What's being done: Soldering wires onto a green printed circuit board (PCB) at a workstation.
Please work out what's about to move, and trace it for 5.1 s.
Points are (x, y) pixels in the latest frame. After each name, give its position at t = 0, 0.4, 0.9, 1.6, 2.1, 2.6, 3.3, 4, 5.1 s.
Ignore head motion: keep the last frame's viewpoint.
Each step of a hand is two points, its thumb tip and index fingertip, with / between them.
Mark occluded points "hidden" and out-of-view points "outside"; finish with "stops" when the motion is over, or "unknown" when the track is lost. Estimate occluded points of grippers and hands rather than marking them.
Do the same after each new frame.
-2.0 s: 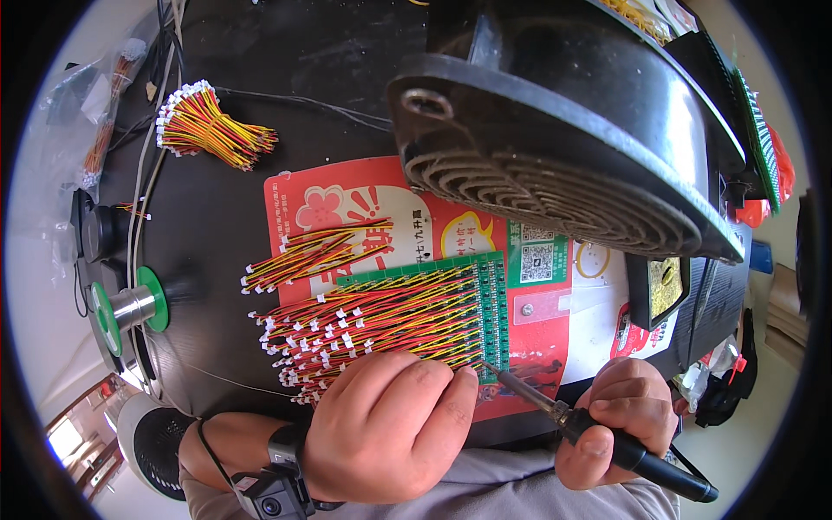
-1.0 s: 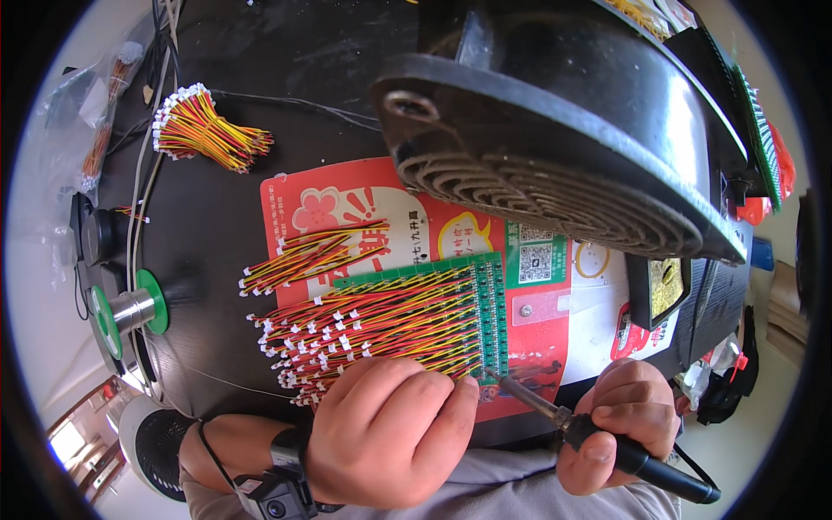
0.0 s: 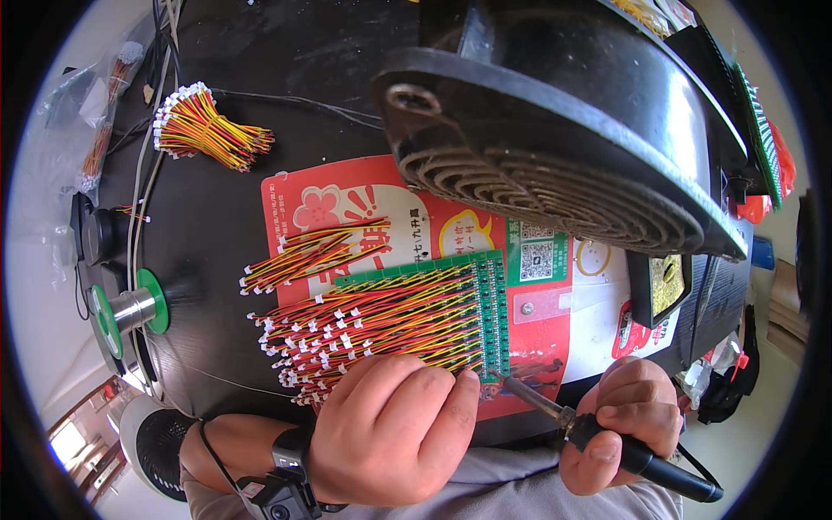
small loose bunch of red and yellow wires: (309, 255) (309, 255) (309, 255) (309, 255) (335, 248) (315, 257) (298, 261) stops
red and yellow wire with white connector: hidden hidden hidden hidden hidden hidden (472, 424) (465, 378) (466, 378)
left hand: (444, 390)/(463, 378) (443, 391)/(462, 379) (442, 392)/(465, 378) (441, 397)/(459, 378) (275, 254)/(280, 223) (246, 263)/(254, 245) (456, 417)/(475, 409) (447, 406)/(463, 385) (442, 405)/(459, 384)
right hand: (592, 445)/(610, 413) (579, 444)/(600, 410) (577, 444)/(599, 411) (605, 448)/(617, 417) (597, 438)/(608, 408) (591, 448)/(608, 411) (582, 440)/(609, 412) (589, 446)/(609, 414) (571, 443)/(596, 415)

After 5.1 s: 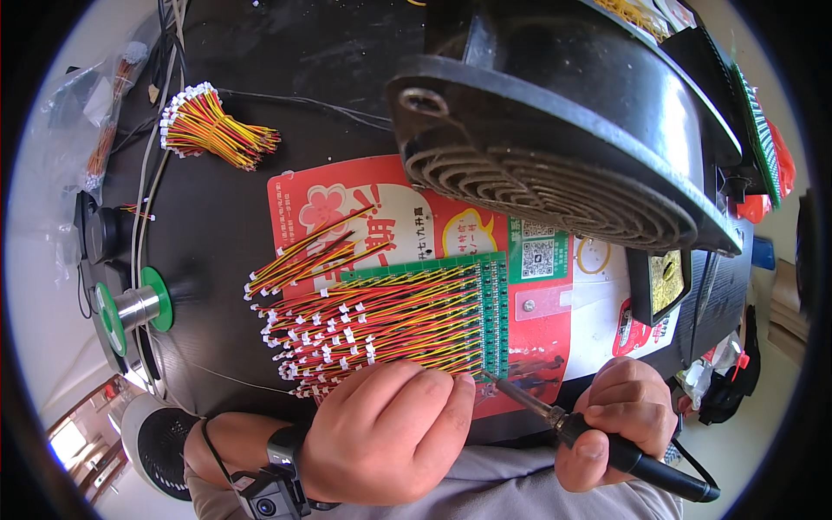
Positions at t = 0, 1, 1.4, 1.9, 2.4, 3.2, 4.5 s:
right hand: (571, 438)/(596, 411) (583, 444)/(604, 411) (575, 439)/(599, 406) (577, 441)/(601, 407) (584, 438)/(603, 408) (573, 439)/(598, 408) (604, 451)/(622, 412)

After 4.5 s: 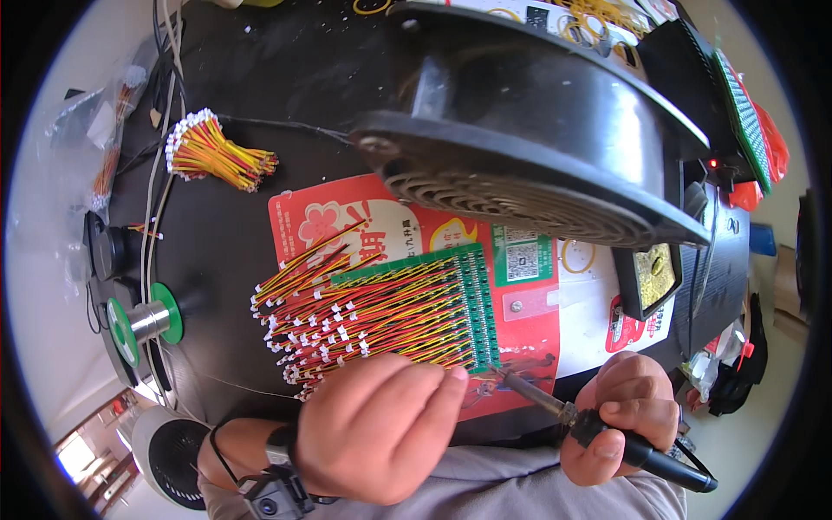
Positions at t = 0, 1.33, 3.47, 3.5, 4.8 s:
black-handled soldering iron: (597, 432) (643, 435) (635, 425) stops
green circuit board with attached wires: (419, 315) (431, 357) (415, 365) stops
small loose bunch of red and yellow wires: (307, 270) (307, 270) (328, 265) (329, 266) (344, 252)
left hand: (432, 392)/(449, 377) (418, 415)/(431, 349) (286, 302)/(282, 246) (287, 301)/(285, 245) (303, 306)/(317, 283)
right hand: (596, 444)/(614, 407) (649, 452)/(658, 410) (646, 431)/(651, 392) (646, 431)/(651, 393) (650, 445)/(656, 401)

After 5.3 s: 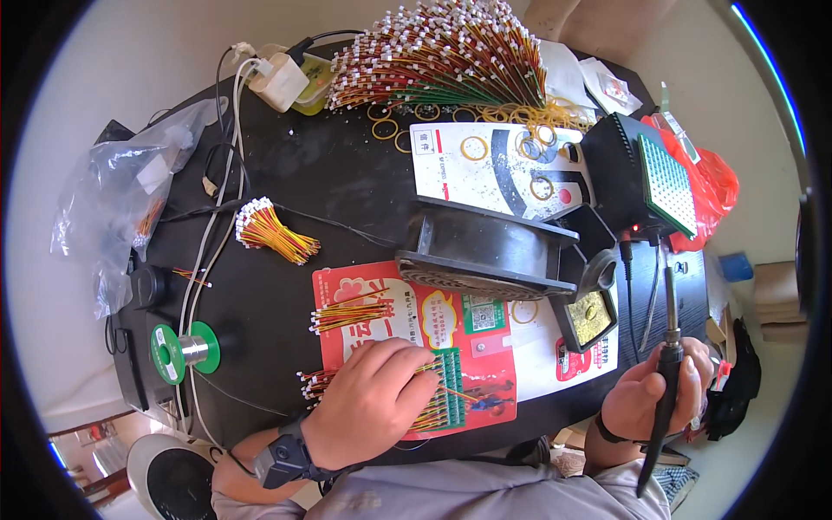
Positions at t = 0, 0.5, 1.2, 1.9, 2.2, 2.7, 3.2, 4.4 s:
black-handled soldering iron: (671, 364) (656, 347) (578, 405) (571, 408) (565, 404) (552, 408) (544, 407) (531, 403)
red and yellow wire with white connector: (449, 389) (439, 385) (444, 370) (427, 406) (448, 365) (443, 373) (438, 373) hidden
left hand: (419, 393)/(427, 377) (398, 393)/(413, 379) (426, 376)/(425, 369) (408, 393)/(413, 388) (419, 375)/(428, 362) (426, 393)/(438, 376) (421, 396)/(435, 379) unknown
right hand: (652, 383)/(686, 352) (636, 360)/(662, 344) (597, 425)/(598, 380) (585, 457)/(598, 387) (579, 438)/(590, 383) (548, 420)/(571, 388) (526, 420)/(559, 392) (501, 415)/(539, 387)

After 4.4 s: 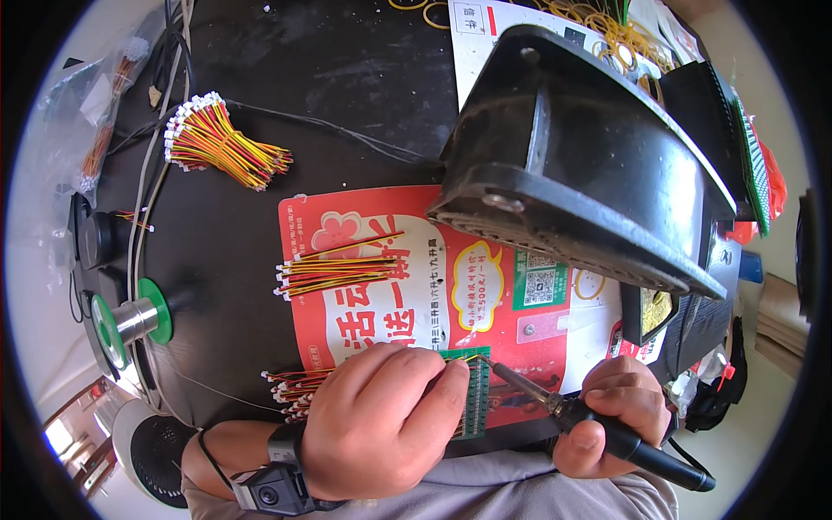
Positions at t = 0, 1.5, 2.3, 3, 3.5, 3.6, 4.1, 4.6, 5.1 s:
right hand: (548, 435)/(596, 396) (567, 447)/(599, 396) (578, 457)/(605, 403) (569, 446)/(596, 400) (567, 445)/(597, 399) (567, 445)/(597, 399) (567, 442)/(598, 399) (576, 456)/(605, 403) (577, 444)/(611, 405)

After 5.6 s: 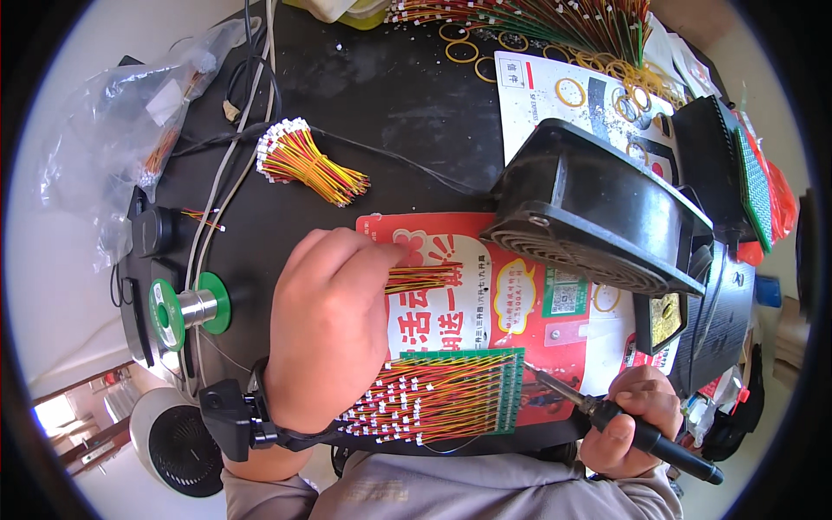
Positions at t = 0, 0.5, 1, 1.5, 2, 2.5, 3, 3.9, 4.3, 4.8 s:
small loose bunch of red and yellow wires: (416, 277) (418, 279) (396, 282) stops
red and yellow wire with white connector: hidden hidden (424, 288) (415, 318) (493, 362) (494, 361) (489, 362) (488, 361) (489, 361) (485, 368)
left hand: (371, 274)/(394, 256) (369, 289)/(390, 277) (370, 307)/(386, 285) (428, 365)/(433, 291) (475, 378)/(481, 372) (481, 388)/(502, 376) (474, 391)/(494, 370) (469, 393)/(494, 370) (470, 392)/(496, 369) (476, 401)/(499, 380)
right hand: (610, 432)/(623, 399) (608, 433)/(623, 400) (595, 426)/(628, 401) (596, 432)/(628, 404) (592, 431)/(624, 402) (590, 434)/(621, 403) (581, 432)/(615, 403) (581, 436)/(608, 400) (602, 438)/(620, 407) (594, 436)/(617, 407)

